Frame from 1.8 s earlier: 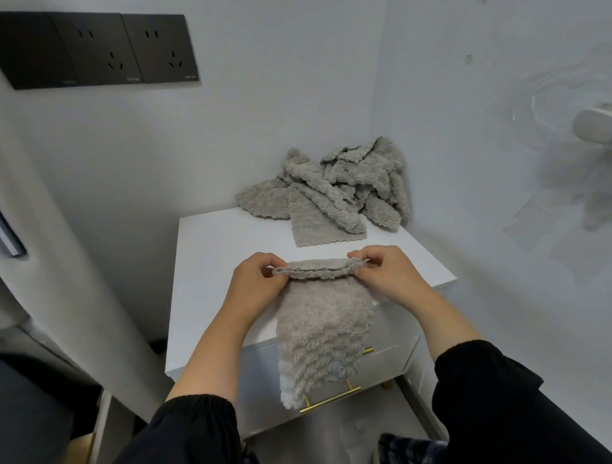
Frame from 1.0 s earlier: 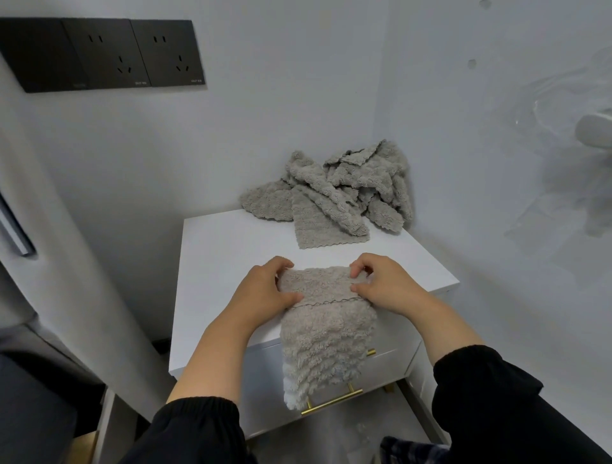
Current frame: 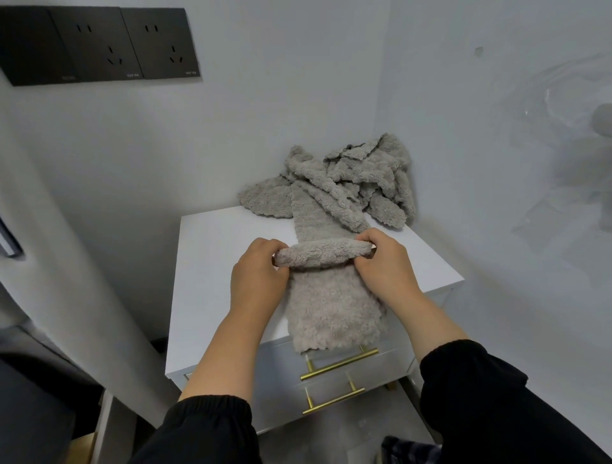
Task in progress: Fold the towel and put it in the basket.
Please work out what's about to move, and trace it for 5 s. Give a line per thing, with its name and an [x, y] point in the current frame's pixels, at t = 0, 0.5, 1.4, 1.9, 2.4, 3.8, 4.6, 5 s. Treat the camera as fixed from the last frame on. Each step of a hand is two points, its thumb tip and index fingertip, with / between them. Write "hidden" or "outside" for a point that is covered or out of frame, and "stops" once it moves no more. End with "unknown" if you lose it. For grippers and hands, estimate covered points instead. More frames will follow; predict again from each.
grey fluffy towel: [330, 292] [336, 300] [333, 299] [330, 272] [332, 283] [336, 282] [522, 331] outside
left hand: [280, 262]/[287, 251] [284, 277]/[297, 269] [301, 282]/[297, 253] [284, 269]/[290, 256] [306, 305]/[300, 278] [319, 293]/[313, 262] [478, 322]/[460, 296] outside
right hand: [360, 256]/[352, 245] [368, 270]/[356, 261] [359, 277]/[353, 249] [362, 263]/[352, 242] [350, 296]/[359, 269] [353, 294]/[350, 271] [530, 296]/[526, 303] outside

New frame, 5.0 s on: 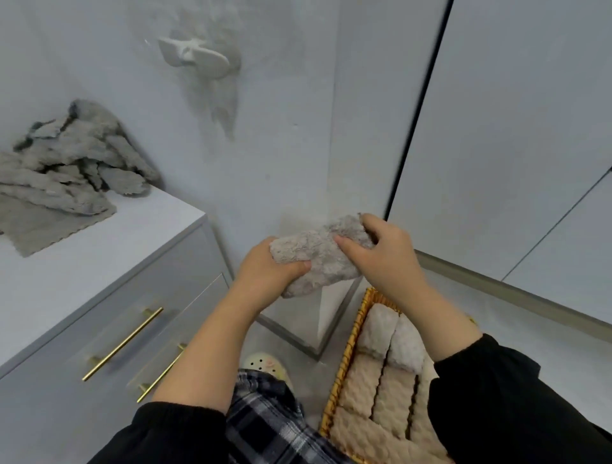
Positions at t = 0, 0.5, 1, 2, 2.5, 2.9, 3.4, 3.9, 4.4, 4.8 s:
grey fluffy towel: [320, 255] [403, 286] [423, 315] [437, 342] [440, 347] [443, 339] [449, 349] [449, 349] hidden hidden
left hand: [310, 262]/[298, 248] [397, 306]/[388, 299] [400, 313]/[390, 308] [352, 344]/[349, 349] [352, 343]/[350, 348] [354, 334]/[355, 333] [384, 301]/[389, 302] [346, 205]/[352, 185] [49, 237]/[50, 203] outside
right hand: [334, 234]/[355, 247] [418, 269]/[403, 272] [431, 307]/[426, 310] [447, 334]/[444, 322] [423, 348]/[438, 340] [423, 346]/[437, 336] [422, 302]/[434, 285] [388, 209]/[402, 166] [126, 222]/[115, 176] [37, 254]/[34, 212]

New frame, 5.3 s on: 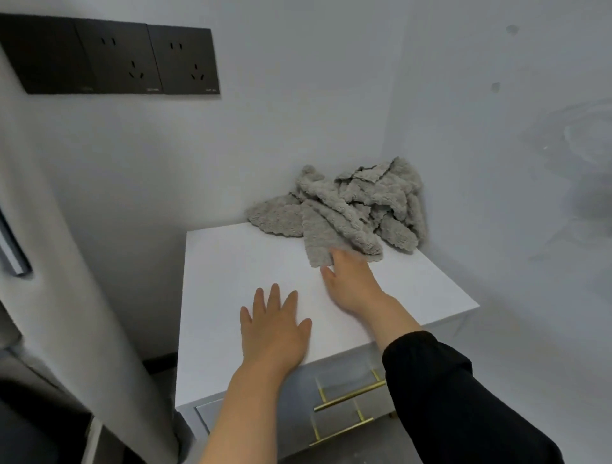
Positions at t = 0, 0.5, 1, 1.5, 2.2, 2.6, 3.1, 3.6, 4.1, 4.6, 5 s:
grey fluffy towel: [335, 222] [338, 240] [360, 248] [367, 285] [376, 333] [363, 334] [354, 350] [333, 331] [338, 302] [340, 319] [338, 316]
left hand: [304, 311]/[292, 281] [304, 311]/[286, 277] [314, 306]/[271, 254] [330, 293]/[338, 292] [335, 328]/[331, 314] [285, 284]/[280, 306] [271, 303]/[272, 319] [260, 254]/[282, 261] [253, 265]/[268, 266] [249, 302]/[265, 289] [240, 343]/[263, 337]
right hand: [323, 266]/[330, 252] [341, 282]/[336, 287] [414, 232]/[406, 224] [419, 253]/[408, 247] [417, 261]/[406, 249] [446, 254]/[468, 274] [440, 281]/[433, 278] [418, 262]/[404, 266] [419, 250]/[418, 252] [435, 299]/[432, 291] [425, 338]/[421, 318]

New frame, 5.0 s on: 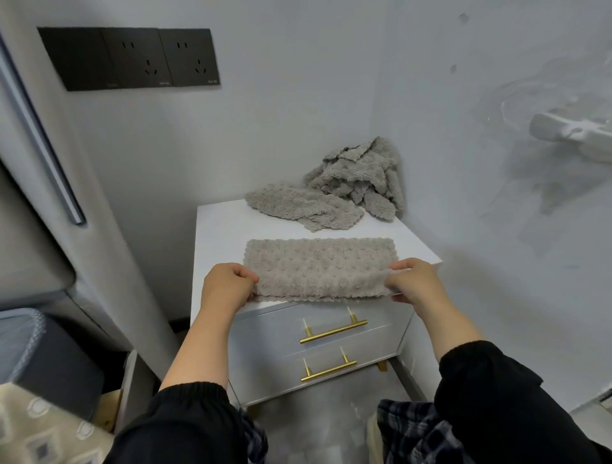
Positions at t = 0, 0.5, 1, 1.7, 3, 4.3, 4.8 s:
grey fluffy towel: [320, 269] [321, 268] [322, 269] [383, 315] [347, 299] [333, 299] [326, 295]
left hand: [239, 286]/[257, 280] [307, 268]/[304, 244] [333, 294]/[323, 257] [338, 256]/[334, 251] [341, 267]/[341, 257] [303, 261]/[278, 268] [290, 245]/[291, 252]
right hand: [390, 284]/[388, 269] [388, 284]/[392, 282] [391, 267]/[387, 282] [384, 253]/[385, 243] [372, 272]/[379, 262] [360, 267]/[376, 276] [353, 245]/[360, 244]

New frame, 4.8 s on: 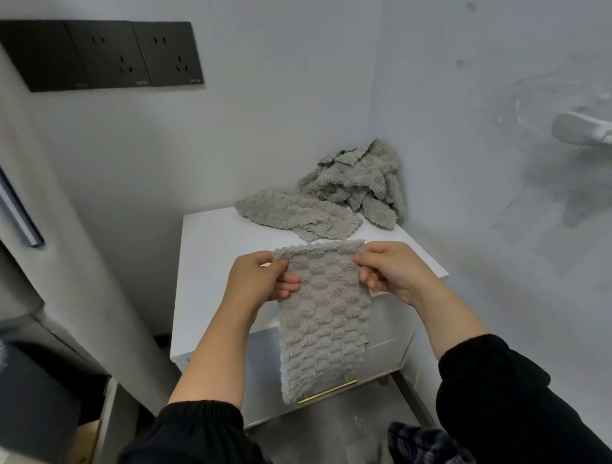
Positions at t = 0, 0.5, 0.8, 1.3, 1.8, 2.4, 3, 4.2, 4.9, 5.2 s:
grey fluffy towel: [322, 316] [320, 290] [322, 300] [321, 302] [318, 304] [319, 301] [321, 289] [323, 289] [320, 269] [317, 267]
left hand: [283, 260]/[284, 268] [274, 233]/[289, 233] [285, 259]/[290, 253] [283, 261]/[288, 265] [291, 272]/[281, 240] [283, 272]/[284, 268] [275, 248]/[288, 248] [291, 269]/[283, 256] [279, 257]/[287, 245] [268, 264]/[281, 251]
right hand: [352, 259]/[360, 258] [351, 230]/[340, 228] [345, 243]/[340, 245] [348, 256]/[345, 250] [354, 267]/[338, 243] [352, 266]/[347, 259] [354, 240]/[342, 241] [346, 266]/[351, 251] [347, 259]/[340, 240] [351, 260]/[338, 243]

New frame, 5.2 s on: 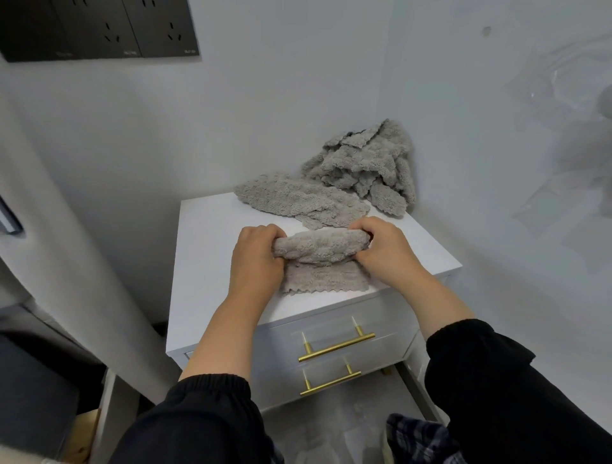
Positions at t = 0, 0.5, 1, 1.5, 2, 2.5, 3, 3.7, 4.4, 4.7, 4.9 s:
grey fluffy towel: [322, 258] [322, 270] [325, 274] [326, 273] [342, 246] [401, 260] [570, 306] outside outside outside outside
left hand: [270, 255]/[284, 240] [270, 260]/[291, 265] [307, 285]/[294, 250] [311, 282]/[296, 269] [334, 255]/[323, 238] [391, 274]/[382, 261] [591, 350]/[556, 328] outside outside outside outside
right hand: [359, 251]/[345, 233] [340, 265]/[345, 260] [345, 284]/[346, 244] [351, 282]/[353, 271] [364, 234]/[361, 236] [434, 263]/[426, 254] outside/[599, 244] outside outside outside outside

